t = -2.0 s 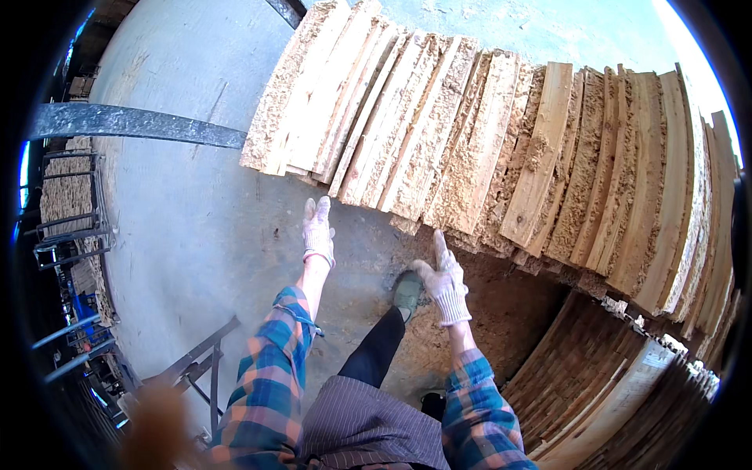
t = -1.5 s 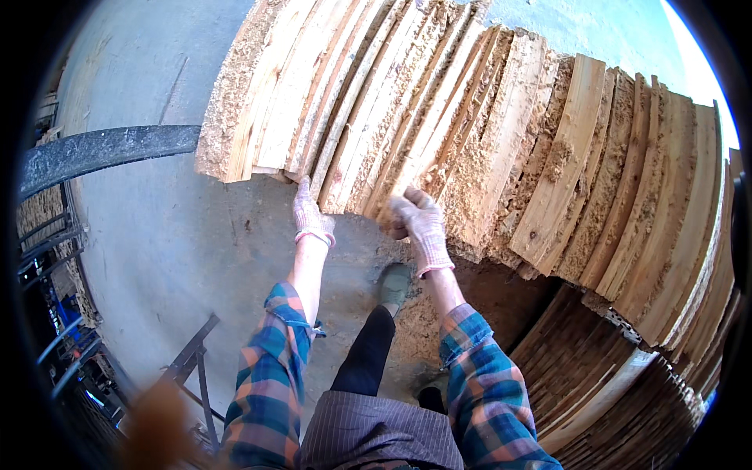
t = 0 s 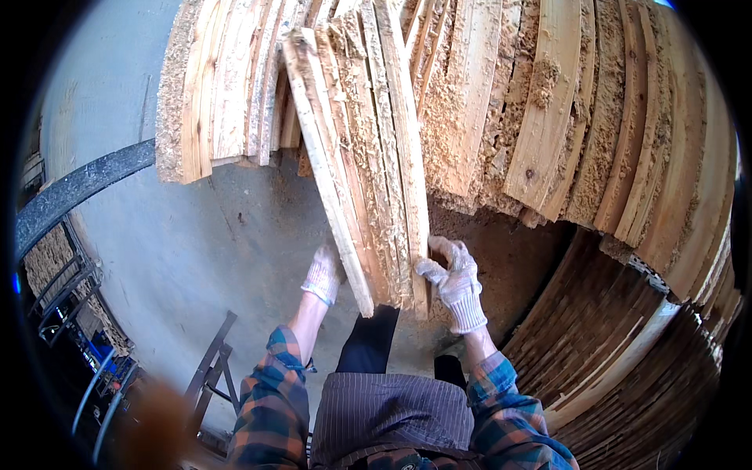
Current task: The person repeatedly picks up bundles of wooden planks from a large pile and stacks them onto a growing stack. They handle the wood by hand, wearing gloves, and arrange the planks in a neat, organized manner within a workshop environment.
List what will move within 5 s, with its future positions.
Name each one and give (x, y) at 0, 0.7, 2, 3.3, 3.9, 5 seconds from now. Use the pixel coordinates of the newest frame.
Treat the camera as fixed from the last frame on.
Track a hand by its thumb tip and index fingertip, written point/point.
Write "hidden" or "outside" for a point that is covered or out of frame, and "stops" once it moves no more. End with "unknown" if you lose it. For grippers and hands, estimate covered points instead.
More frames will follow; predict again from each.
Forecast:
first bundle of wooden planks: (367, 164) (428, 306) (523, 364) (619, 342) (617, 327) (620, 325)
left hand: (329, 230)/(343, 229) (367, 301)/(378, 285) (505, 372)/(505, 365) (620, 371)/(644, 351) (622, 362)/(642, 353) (623, 356)/(649, 336)
right hand: (412, 267)/(436, 234) (485, 381)/(459, 331) (629, 354)/(643, 347) (541, 430)/(558, 425) (558, 419)/(572, 416) (506, 434)/(522, 426)

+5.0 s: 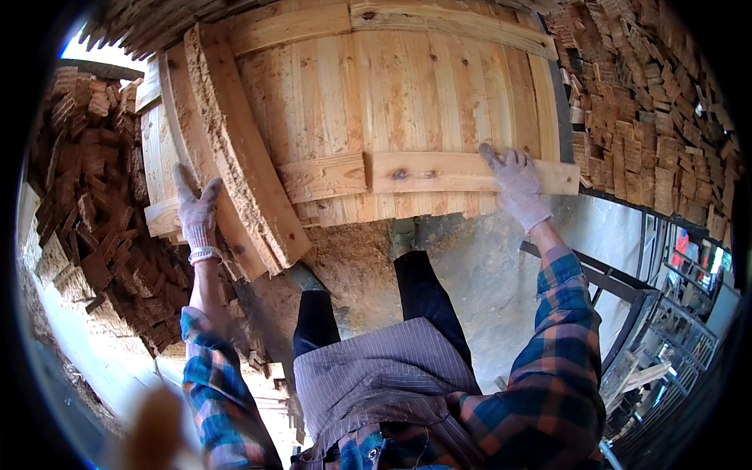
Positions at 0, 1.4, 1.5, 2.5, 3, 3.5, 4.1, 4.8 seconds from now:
first bundle of wooden planks: (229, 153) (214, 158) (210, 160) (196, 147) (204, 148) (200, 145) (186, 160) (181, 152)
flat plank with two small knots: (472, 174) (503, 169) stops
left hand: (218, 180)/(177, 168) (173, 170)/(164, 173) (159, 173)/(151, 168) (157, 153)/(157, 162) (156, 156)/(162, 170) (159, 153)/(160, 162) (138, 179)/(119, 190) (331, 426)/(338, 421)
right hand: (506, 174)/(484, 147) (339, 112)/(338, 101) (339, 115)/(338, 106) (227, 118)/(235, 107) (260, 113)/(264, 103) (260, 112)/(263, 102) (259, 94)/(274, 82) (305, 358)/(291, 346)

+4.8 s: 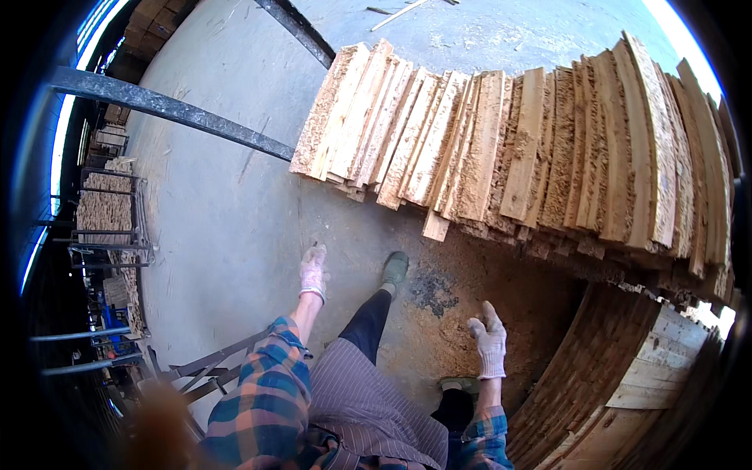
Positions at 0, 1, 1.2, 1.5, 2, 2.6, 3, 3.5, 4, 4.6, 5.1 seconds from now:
second bundle of wooden planks: (335, 112) (353, 109) (342, 138) (356, 173) (491, 284) (603, 464) (600, 450) (598, 447) (602, 454) (599, 458) (613, 439)
left hand: (322, 248)/(317, 248) (355, 139)/(352, 138) (344, 193)/(344, 188) (339, 243)/(362, 242) (416, 318)/(428, 313) (610, 426)/(615, 413) (631, 401)/(651, 389) (631, 393)/(648, 381) (624, 403)/(645, 387) stops
right hand: (471, 322)/(485, 304) (374, 143)/(386, 134) (363, 184)/(380, 180) (374, 203)/(380, 202) (458, 364)/(466, 338) outside outside outside (584, 456)/(592, 460) (579, 461)/(585, 466) (607, 425)/(608, 428)

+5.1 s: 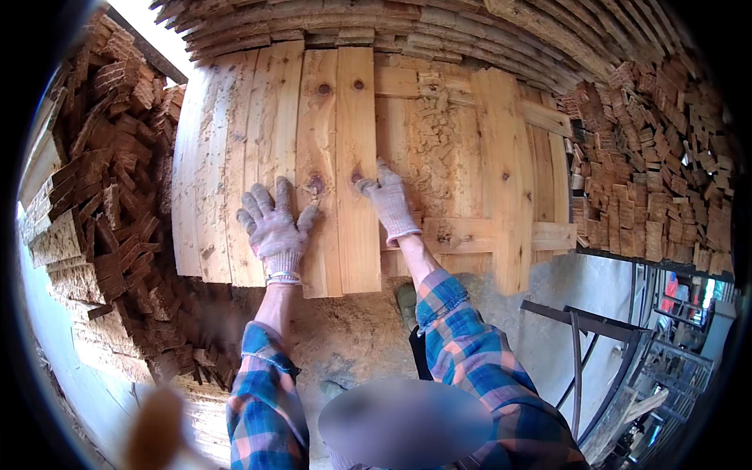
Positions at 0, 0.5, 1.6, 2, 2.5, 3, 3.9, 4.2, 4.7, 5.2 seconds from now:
second bundle of wooden planks: (370, 170) (393, 169) (390, 167) (389, 167) (397, 173) (391, 164) (382, 167) (386, 167) (390, 206) (390, 206)
left hand: (312, 208)/(279, 181) (310, 208)/(277, 180) (308, 210)/(273, 184) (308, 207)/(274, 181) (309, 211)/(278, 185) (311, 207)/(276, 181) (300, 172)/(281, 152) (303, 235)/(271, 214) (319, 245)/(313, 268) (335, 364)/(330, 366)
right hand: (361, 182)/(372, 161) (498, 188)/(532, 158) (416, 168)/(455, 142) (448, 166)/(458, 133) (454, 181)/(483, 152) (481, 169)/(482, 148) (356, 179)/(354, 147) (365, 181)/(363, 150) (361, 160)/(359, 129) (363, 153)/(358, 128)

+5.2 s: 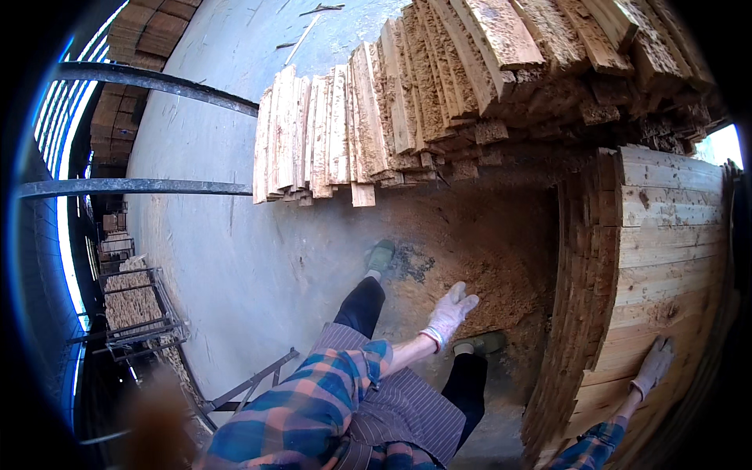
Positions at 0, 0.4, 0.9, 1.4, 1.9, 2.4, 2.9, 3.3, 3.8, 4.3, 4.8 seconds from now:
third bundle of wooden planks: (405, 88) (405, 88) (343, 124) (357, 126) (354, 199) (402, 291) (405, 299) (429, 329) outside (597, 456) (591, 466)
long narrow reddish plank: hidden hidden hidden hidden hidden hidden (386, 321) (401, 310) (593, 461) (640, 382) (645, 414)
left hand: (479, 300)/(460, 283) (345, 207)/(342, 211) (348, 178)/(350, 185) (349, 162)/(356, 163) (360, 303)/(373, 301) (394, 325)/(402, 334) (386, 310)/(392, 319) (398, 349)/(397, 294) outside/(602, 438) (620, 382)/(650, 360) (582, 461)/(596, 464)
right hand: (659, 334)/(672, 328) (417, 214)/(433, 212) (379, 186)/(400, 194) (371, 165)/(407, 150) (393, 298)/(411, 281) (437, 348)/(434, 347) (428, 323)/(428, 321) (422, 353)/(463, 325) outside (579, 451)/(589, 469) (573, 468)/outside

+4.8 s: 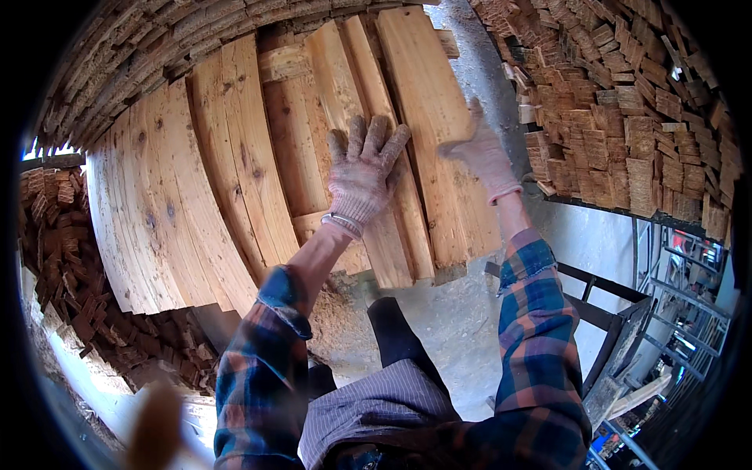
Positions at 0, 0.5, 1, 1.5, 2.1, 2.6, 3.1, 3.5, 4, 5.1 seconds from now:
third bundle of wooden planks: (399, 147) (382, 155) (384, 153) (366, 157) (369, 160) (377, 153) (377, 153) (377, 153) (377, 153) (380, 147)
long narrow reddish plank: (202, 206) (202, 206) (202, 206) (202, 206) (202, 206) (209, 222) (219, 273) (396, 335) (384, 316) (480, 149)
left hand: (397, 168)/(401, 130) (325, 172)/(312, 134) (266, 165)/(246, 140) (273, 165)/(249, 140) (279, 165)/(251, 140) (235, 200)/(188, 191) (243, 266)/(197, 229) (251, 282)/(227, 248) (223, 237)/(198, 213) (414, 264)/(409, 248)
right hand: (440, 152)/(475, 110) (423, 152)/(461, 102) (429, 152)/(467, 104) (418, 149)/(451, 107) (452, 116)/(462, 96) (419, 275)/(415, 279) (373, 309)/(365, 292) (405, 316)/(399, 305) (397, 300)/(397, 285) (460, 152)/(484, 124)

